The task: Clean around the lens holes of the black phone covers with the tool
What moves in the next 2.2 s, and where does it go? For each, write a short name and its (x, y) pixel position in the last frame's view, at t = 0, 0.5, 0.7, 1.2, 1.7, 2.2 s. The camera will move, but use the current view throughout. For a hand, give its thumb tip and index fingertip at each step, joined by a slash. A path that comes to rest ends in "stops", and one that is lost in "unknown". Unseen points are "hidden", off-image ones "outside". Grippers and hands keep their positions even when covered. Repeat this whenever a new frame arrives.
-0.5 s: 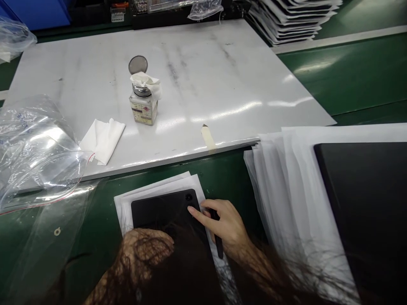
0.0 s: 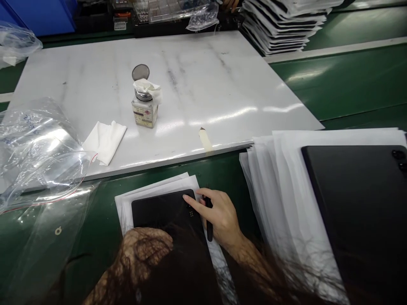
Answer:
black tweezers: hidden (222, 230) (206, 203) (226, 231) (225, 237) (225, 243)

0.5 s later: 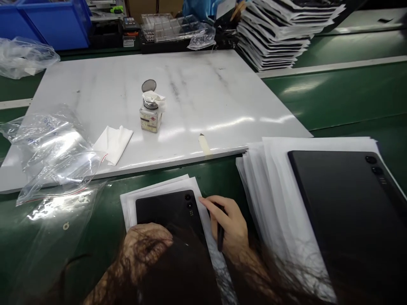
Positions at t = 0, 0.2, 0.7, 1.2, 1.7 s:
black tweezers: (220, 229) (205, 203) (224, 228) (223, 232) (222, 238)
left hand: (167, 235)/(172, 245) (166, 235)/(174, 243) (166, 235)/(175, 243) (167, 235)/(173, 234) (169, 237)/(173, 237)
right hand: (205, 202)/(196, 194) (187, 189)/(184, 184) (197, 210)/(188, 200) (187, 242)/(179, 218) (188, 234)/(193, 235)

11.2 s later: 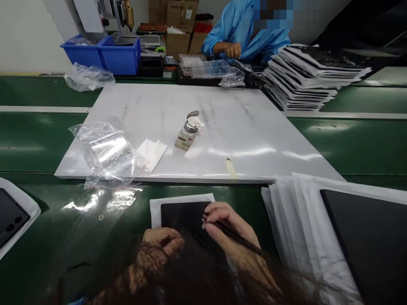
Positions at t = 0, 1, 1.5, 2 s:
black tweezers: (234, 236) (239, 262) (243, 224) (242, 225)
right hand: (212, 206)/(207, 212) (206, 243)/(214, 251) (216, 208)/(224, 220) (215, 208)/(222, 219)

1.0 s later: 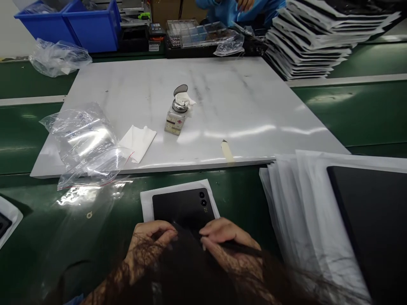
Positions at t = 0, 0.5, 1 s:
black tweezers: (234, 247) (240, 206) (238, 207)
left hand: (175, 229)/(176, 239) (170, 234)/(174, 249) (166, 235)/(171, 249)
right hand: (200, 229)/(208, 238) (211, 193)/(220, 203) (210, 193)/(218, 203)

